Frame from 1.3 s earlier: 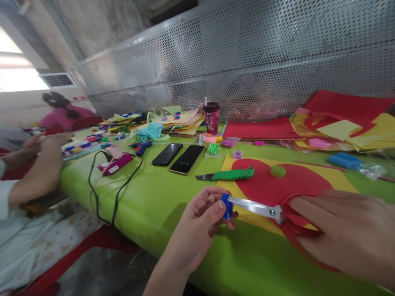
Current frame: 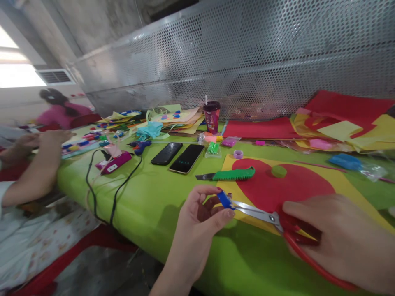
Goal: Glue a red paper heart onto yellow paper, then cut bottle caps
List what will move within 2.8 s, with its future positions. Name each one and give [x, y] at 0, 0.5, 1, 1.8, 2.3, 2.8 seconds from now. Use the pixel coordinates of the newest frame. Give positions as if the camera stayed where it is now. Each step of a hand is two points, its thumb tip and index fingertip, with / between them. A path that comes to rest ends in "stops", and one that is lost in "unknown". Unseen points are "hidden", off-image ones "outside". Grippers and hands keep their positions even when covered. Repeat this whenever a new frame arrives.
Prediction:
red-handled scissors: [286, 225] [282, 224] [280, 228] [281, 225] [295, 213] [286, 221]
left hand: [234, 209]/[218, 196] [232, 207]/[217, 189] [231, 209]/[215, 193] [234, 209]/[217, 195] [233, 209]/[221, 195] [236, 212]/[226, 193]
right hand: [292, 223]/[298, 237] [288, 222]/[295, 239] [288, 229]/[295, 247] [290, 220]/[298, 239] [292, 215]/[308, 228] [293, 220]/[300, 233]

